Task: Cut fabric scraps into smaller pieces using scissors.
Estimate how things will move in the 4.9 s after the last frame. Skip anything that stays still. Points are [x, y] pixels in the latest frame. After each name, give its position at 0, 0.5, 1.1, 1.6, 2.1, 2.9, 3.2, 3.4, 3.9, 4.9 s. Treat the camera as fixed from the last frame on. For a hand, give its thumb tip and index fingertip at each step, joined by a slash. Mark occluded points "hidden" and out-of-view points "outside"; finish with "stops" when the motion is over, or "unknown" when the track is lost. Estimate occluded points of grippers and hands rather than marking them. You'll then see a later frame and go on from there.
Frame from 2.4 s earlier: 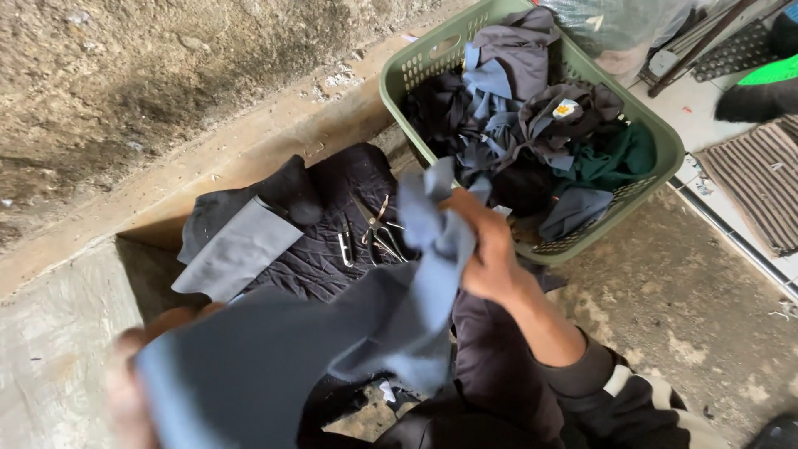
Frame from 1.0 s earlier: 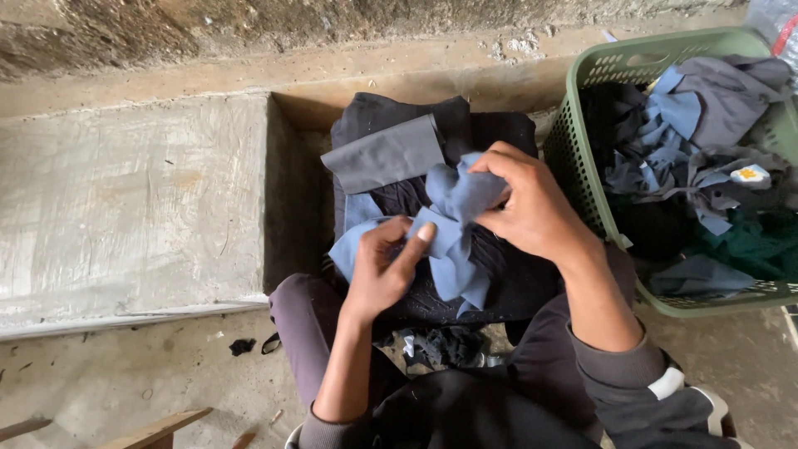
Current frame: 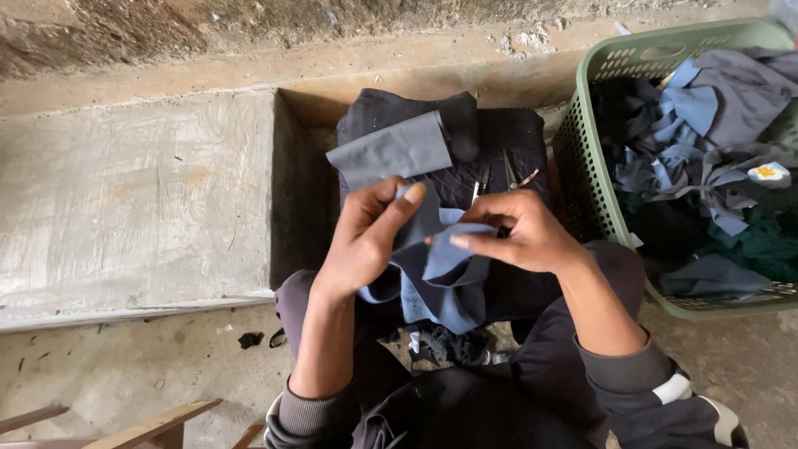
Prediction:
blue fabric scrap: [434, 256] [434, 264] [438, 268] [443, 256] [437, 251] [412, 245] [413, 246] [425, 240] [433, 270] [412, 264]
left hand: [423, 190]/[418, 228] [435, 212]/[428, 241] [439, 211]/[437, 240] [455, 244]/[435, 194] [431, 176]/[428, 177] [278, 148]/[287, 156] [308, 195]/[309, 202] [343, 214]/[318, 204] [422, 263]/[416, 232] [423, 293]/[442, 299]
right hand: [458, 246]/[453, 227] [497, 263]/[475, 255] [515, 256]/[450, 251] [466, 218]/[469, 231] [461, 246]/[472, 235] [543, 203]/[541, 191] [592, 180]/[574, 173] [568, 192]/[552, 191] [464, 262]/[458, 238] [456, 279]/[454, 284]

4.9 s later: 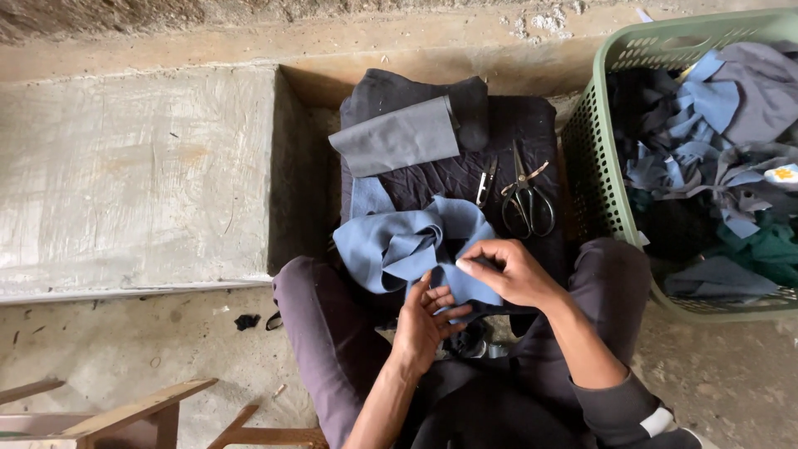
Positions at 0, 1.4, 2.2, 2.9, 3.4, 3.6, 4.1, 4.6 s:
left hand: [427, 278]/[445, 285] [413, 247]/[413, 244] [416, 253]/[422, 237] [441, 261]/[450, 255] [441, 272]/[446, 266] [433, 263]/[426, 254] [449, 272]/[423, 237] [441, 269]/[434, 252]
right hand: [462, 266]/[460, 271] [471, 258]/[467, 264] [470, 265]/[468, 269] [441, 271]/[454, 249] [446, 245]/[448, 256] [458, 232]/[458, 231] [455, 236]/[465, 213] [465, 245]/[470, 230]

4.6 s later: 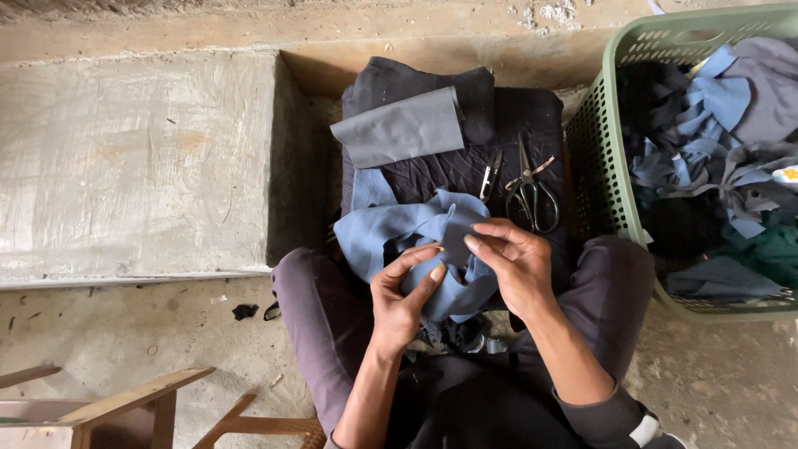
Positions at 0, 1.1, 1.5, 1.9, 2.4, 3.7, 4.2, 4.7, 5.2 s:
black-handled scissors: [529, 186] [526, 185] [555, 182] [550, 221] [496, 315] [484, 307] [481, 305] stops
left hand: [444, 269]/[438, 251] [436, 265]/[426, 256] [426, 292]/[423, 277] [442, 275]/[448, 266] [446, 259]/[443, 233] [441, 260]/[435, 231] [446, 263]/[437, 228] [436, 252]/[437, 221] [437, 252]/[431, 221]
right hand: [469, 243]/[475, 228] [520, 206]/[544, 184] [535, 203]/[555, 180] [529, 242]/[531, 217] [496, 343]/[481, 317] [467, 319]/[461, 310] [465, 309]/[458, 312] [464, 306]/[457, 312] [473, 325]/[457, 304]

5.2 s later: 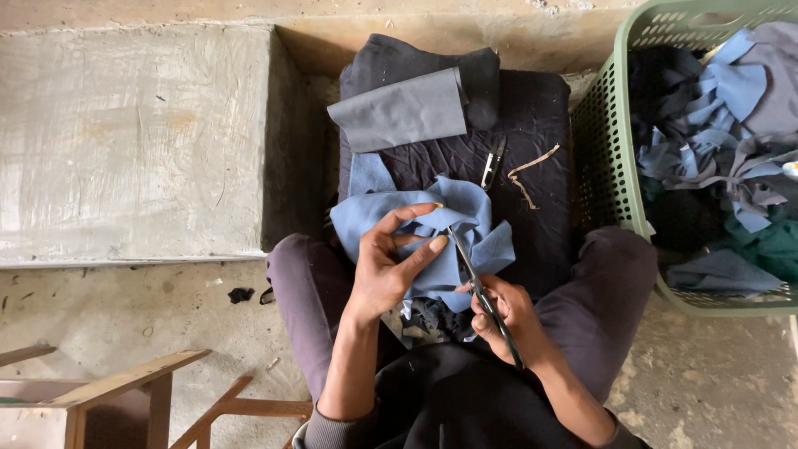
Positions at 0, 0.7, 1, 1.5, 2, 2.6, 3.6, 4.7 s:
blue fabric scrap: [426, 228] [426, 229] [426, 228] [426, 228] [428, 227] [440, 264] stops
blue fabric strip: hidden hidden hidden hidden hidden [426, 234] [397, 170] [440, 223]
black-handled scissors: [481, 294] [478, 293] [477, 292] [477, 291] [520, 219] [531, 162] stops
left hand: [441, 242]/[435, 210] [444, 242]/[435, 211] [445, 240]/[433, 210] [444, 242]/[433, 214] [432, 231]/[422, 211] [417, 201]/[408, 190] [317, 99]/[297, 91] [461, 247]/[450, 183]
right hand: [475, 318]/[458, 295] [466, 304]/[457, 293] [467, 304]/[456, 294] [466, 301]/[454, 295] [497, 226]/[502, 236] [520, 173]/[536, 164] [480, 239]/[486, 234] [507, 244]/[499, 233]

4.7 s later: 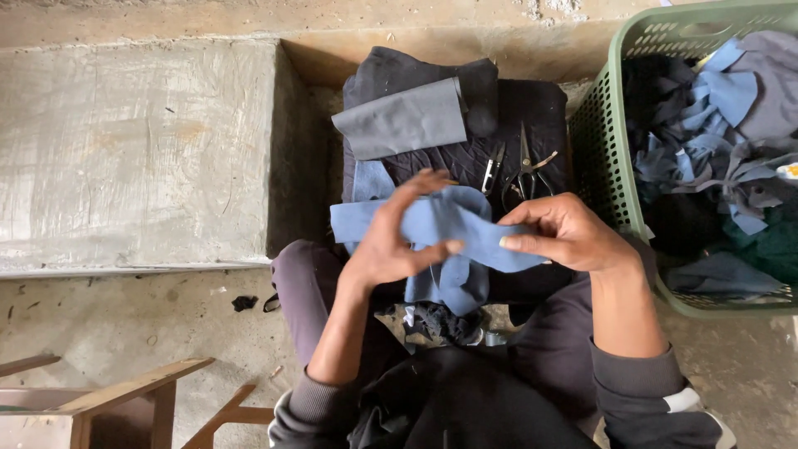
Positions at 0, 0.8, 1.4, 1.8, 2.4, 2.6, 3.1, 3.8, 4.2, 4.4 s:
left hand: [457, 247]/[446, 186] [467, 230]/[457, 240] [461, 210]/[463, 227] [463, 204]/[470, 222] [470, 213]/[473, 217] [470, 215]/[472, 218] [481, 218]/[481, 209] [489, 231]/[484, 209] [499, 224]/[486, 222] [493, 215]/[477, 229]
right hand: [502, 245]/[495, 235] [530, 226]/[531, 197] [497, 218]/[495, 211] [481, 225]/[476, 220] [481, 229]/[483, 205] [490, 225]/[493, 196] [490, 225]/[489, 201] [493, 216]/[488, 206] stops

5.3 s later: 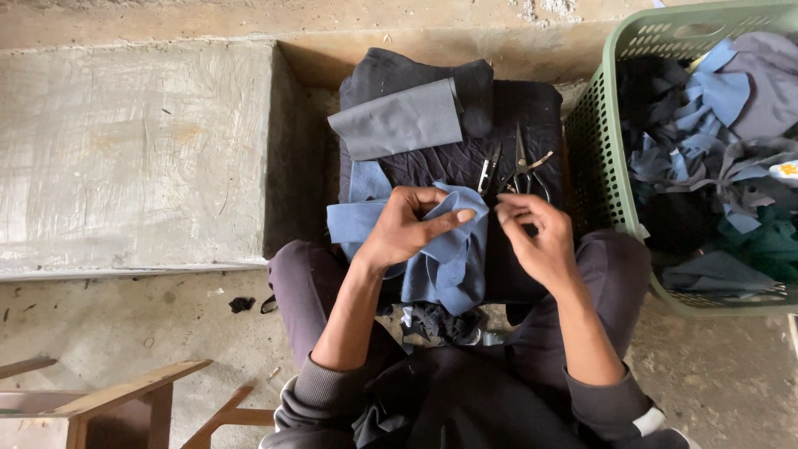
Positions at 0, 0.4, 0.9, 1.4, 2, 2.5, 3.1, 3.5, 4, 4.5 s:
black-handled scissors: [522, 172] [521, 174] [528, 175] [552, 211] [536, 285] [529, 282] [521, 278] [517, 275] [512, 274] [512, 270]
left hand: [475, 215]/[465, 221] [475, 215]/[468, 215] [467, 220]/[457, 170] [463, 219]/[454, 173] [463, 222]/[455, 176] [462, 225]/[456, 176] [477, 243]/[480, 192] [477, 244]/[480, 206] [467, 241]/[465, 233] [471, 235]/[462, 239]
right hand: [498, 215]/[501, 199] [515, 207]/[536, 184] [521, 194]/[544, 177] [526, 251]/[531, 204] [594, 298]/[498, 290] [588, 291]/[501, 312] [575, 282]/[487, 292] [568, 286]/[479, 281] [567, 281]/[471, 281] [570, 279]/[470, 280]

